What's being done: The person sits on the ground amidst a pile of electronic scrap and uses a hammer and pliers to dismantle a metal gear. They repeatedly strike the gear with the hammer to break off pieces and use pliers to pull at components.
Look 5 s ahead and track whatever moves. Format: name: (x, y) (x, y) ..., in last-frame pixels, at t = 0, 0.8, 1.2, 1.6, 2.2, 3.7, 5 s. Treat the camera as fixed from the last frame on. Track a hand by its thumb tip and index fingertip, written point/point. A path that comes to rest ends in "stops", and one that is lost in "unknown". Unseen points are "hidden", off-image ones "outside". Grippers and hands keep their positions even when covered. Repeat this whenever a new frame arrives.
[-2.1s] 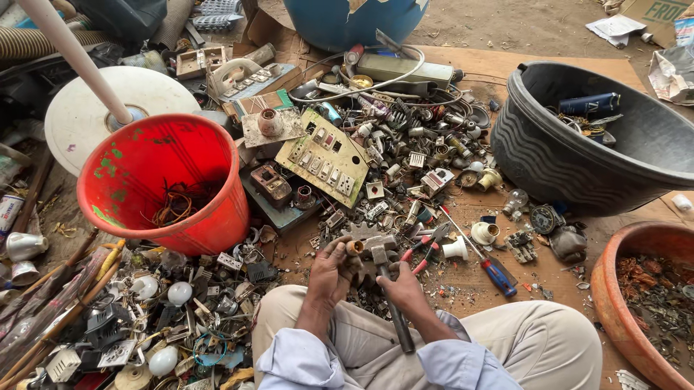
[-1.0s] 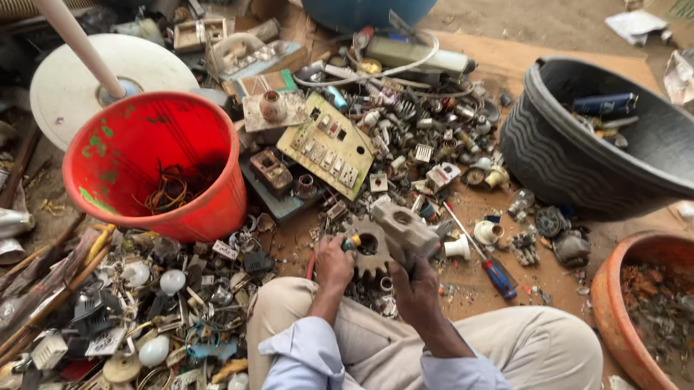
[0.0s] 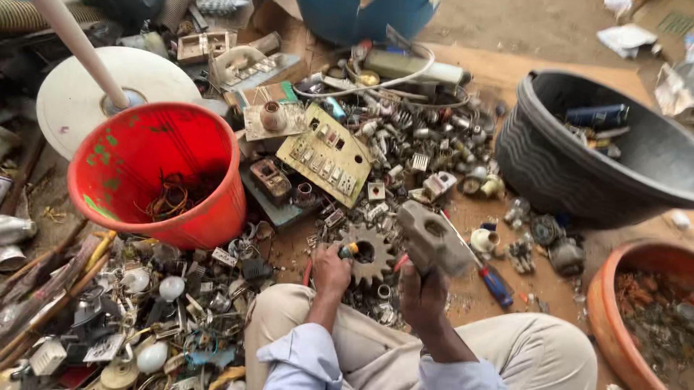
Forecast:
steel hammer: (432, 253) (390, 291) (392, 292) (392, 292) (390, 292) (372, 271) (382, 282)
small brass socket fitting: (349, 250) (363, 258) (371, 266) (375, 265) (369, 265) (340, 248) (350, 250)
small teal plastic cap: (344, 252) (356, 260) (367, 266) (361, 266) hidden (289, 263) (289, 263)
left hand: (347, 260)/(339, 244) (364, 268)/(362, 250) (376, 268)/(380, 257) (355, 258)/(364, 253) (364, 267)/(367, 257) (333, 253)/(332, 254) (341, 247)/(335, 246)
right hand: (401, 264)/(401, 262) (383, 273)/(390, 264) (383, 266)/(376, 259) (393, 260)/(383, 254) (381, 260)/(373, 257) (371, 281)/(379, 265) (375, 277)/(389, 269)

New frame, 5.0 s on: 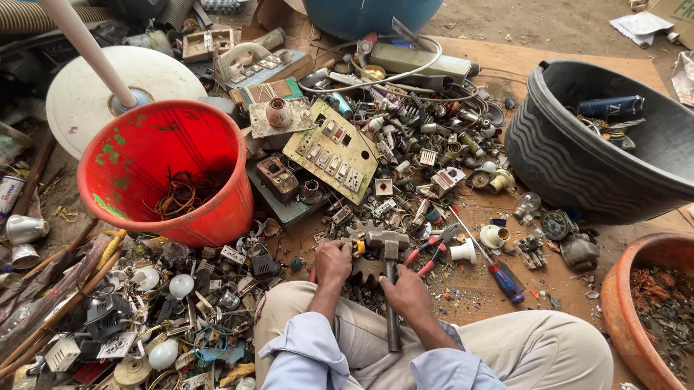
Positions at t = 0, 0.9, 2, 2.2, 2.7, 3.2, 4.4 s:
steel hammer: (390, 280) (387, 282) (391, 281) (390, 281) (390, 280) (392, 277) (388, 250)
left hand: (348, 244)/(342, 244) (337, 235)/(348, 236) (358, 242)/(364, 242) (358, 245)/(364, 245) (356, 244)/(359, 247) (342, 242)/(339, 248) (343, 241)/(340, 247)
right hand: (383, 275)/(397, 266) (357, 251)/(357, 238) (372, 253)/(374, 243) (371, 256)/(372, 247) (373, 254)/(375, 246) (389, 271)/(382, 283) (388, 268)/(397, 250)

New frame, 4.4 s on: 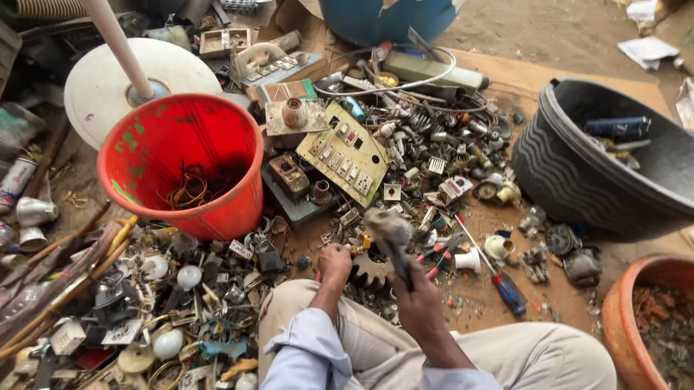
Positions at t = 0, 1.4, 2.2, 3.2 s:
steel hammer: (398, 256) (381, 264) (392, 255) hidden
small brass socket fitting: (360, 245) (322, 244) (326, 244) (330, 236)
left hand: (349, 245)/(345, 251) (311, 238)/(319, 245) (316, 237)/(323, 243) (321, 233)/(327, 237)
right hand: (397, 274)/(407, 256) (385, 279)/(392, 269) (390, 264)/(398, 253) (381, 255)/(380, 257)

